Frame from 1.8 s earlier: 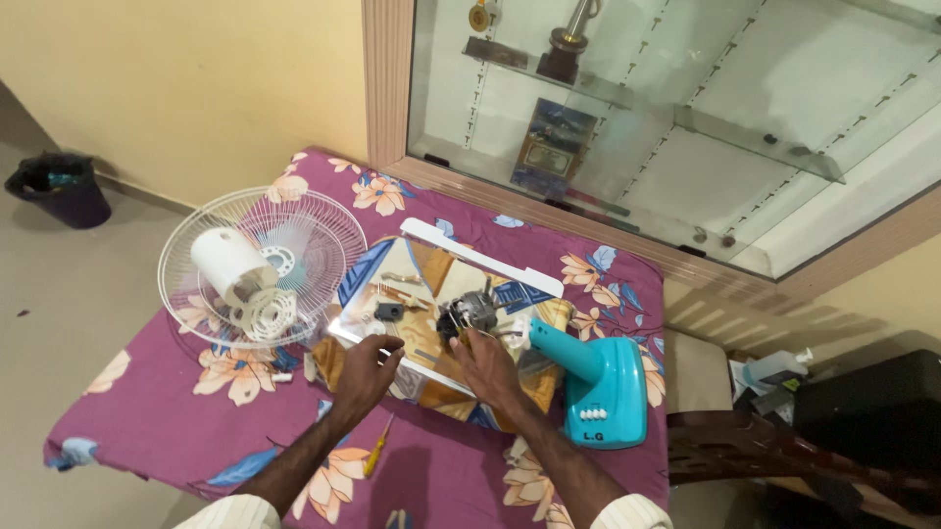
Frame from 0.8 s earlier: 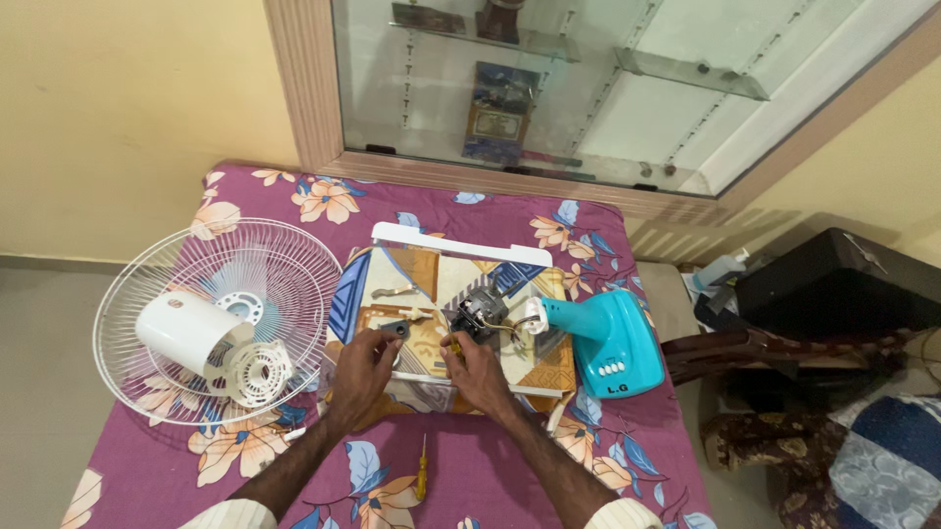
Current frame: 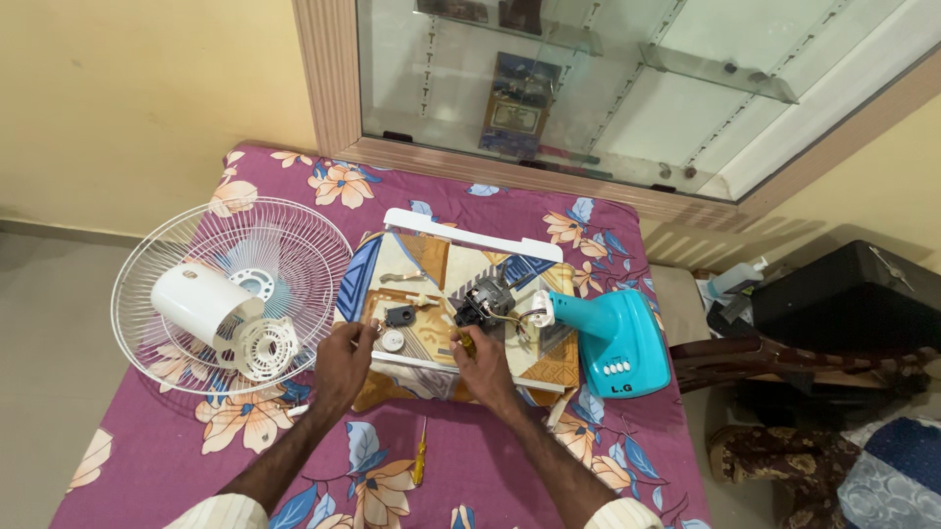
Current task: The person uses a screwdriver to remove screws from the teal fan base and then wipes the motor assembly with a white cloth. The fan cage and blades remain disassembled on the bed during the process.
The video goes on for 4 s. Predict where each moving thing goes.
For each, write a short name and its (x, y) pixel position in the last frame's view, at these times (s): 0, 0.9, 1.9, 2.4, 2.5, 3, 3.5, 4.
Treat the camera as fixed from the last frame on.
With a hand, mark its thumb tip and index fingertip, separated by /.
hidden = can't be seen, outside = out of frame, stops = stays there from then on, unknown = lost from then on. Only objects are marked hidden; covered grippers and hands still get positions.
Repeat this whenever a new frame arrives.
yellow-handled screwdriver: (465, 341) (440, 334) (321, 381) (318, 381) (319, 382) (327, 386) (341, 374) (448, 344)
left hand: (373, 325)/(372, 333) (347, 353)/(348, 340) (298, 413)/(298, 399) (292, 406)/(300, 391) (290, 408)/(297, 392) (294, 411)/(292, 394) (312, 385)/(313, 371) (416, 357)/(412, 348)
right hand: (453, 343)/(454, 341) (434, 342)/(435, 335) (320, 392)/(327, 384) (325, 395)/(326, 385) (318, 396)/(322, 387) (326, 399)/(325, 388) (347, 390)/(345, 378) (445, 355)/(449, 341)

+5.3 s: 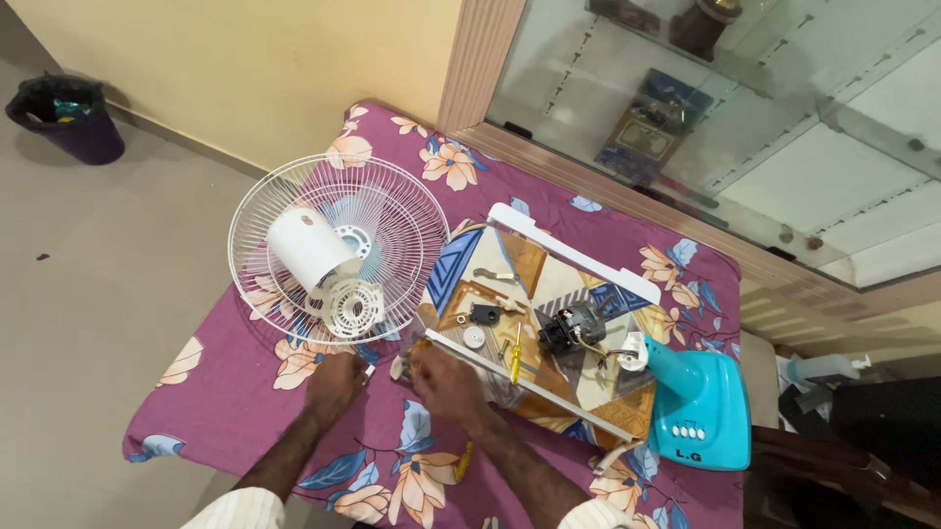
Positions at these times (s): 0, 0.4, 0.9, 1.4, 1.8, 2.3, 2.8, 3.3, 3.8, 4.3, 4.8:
small white plastic knob: (368, 372) (375, 376) (440, 352) (577, 371) (636, 383) (657, 361) (655, 354) (643, 349) (641, 359) (634, 360) (645, 363)
left hand: (365, 373)/(364, 368) (378, 389)/(372, 375) (437, 366)/(435, 352) (562, 383)/(570, 362) (625, 391)/(627, 383) (617, 372)/(611, 328) (609, 371)/(609, 331) (617, 375)/(620, 339) stops
right hand: (415, 374)/(414, 365) (410, 399)/(408, 390) (441, 368)/(438, 341) (569, 372)/(565, 356) (627, 387)/(624, 372) (655, 368)/(651, 355) (658, 358)/(651, 344) (641, 359)/(638, 346) (643, 362)/(635, 355) (641, 344)/(638, 370) (648, 384)/(646, 353)

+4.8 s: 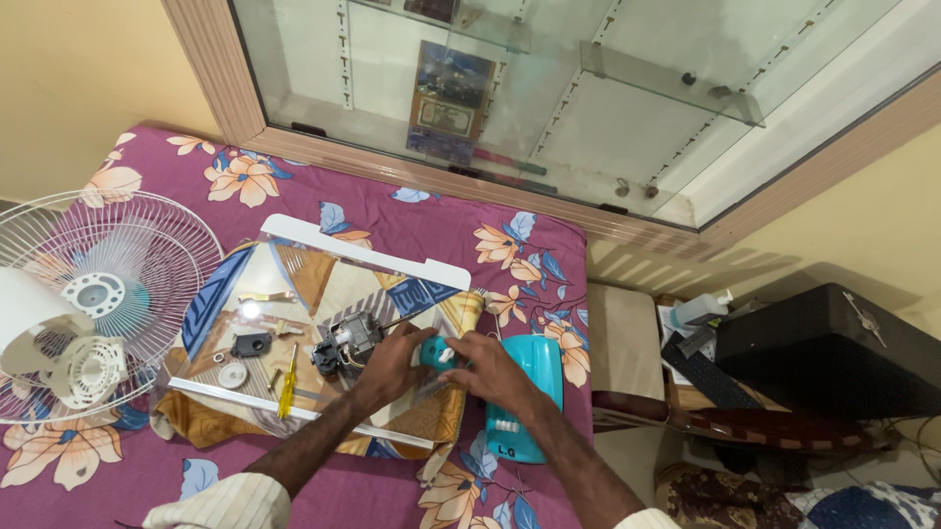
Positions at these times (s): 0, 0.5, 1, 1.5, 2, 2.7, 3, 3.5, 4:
right hand: (445, 378)/(446, 344) (431, 383)/(466, 387) (436, 382)/(464, 374) (441, 350)/(454, 367) (442, 345)/(449, 338) (445, 365)/(451, 351) (451, 360)/(454, 346) (452, 359)/(449, 334) (448, 345)/(452, 347)

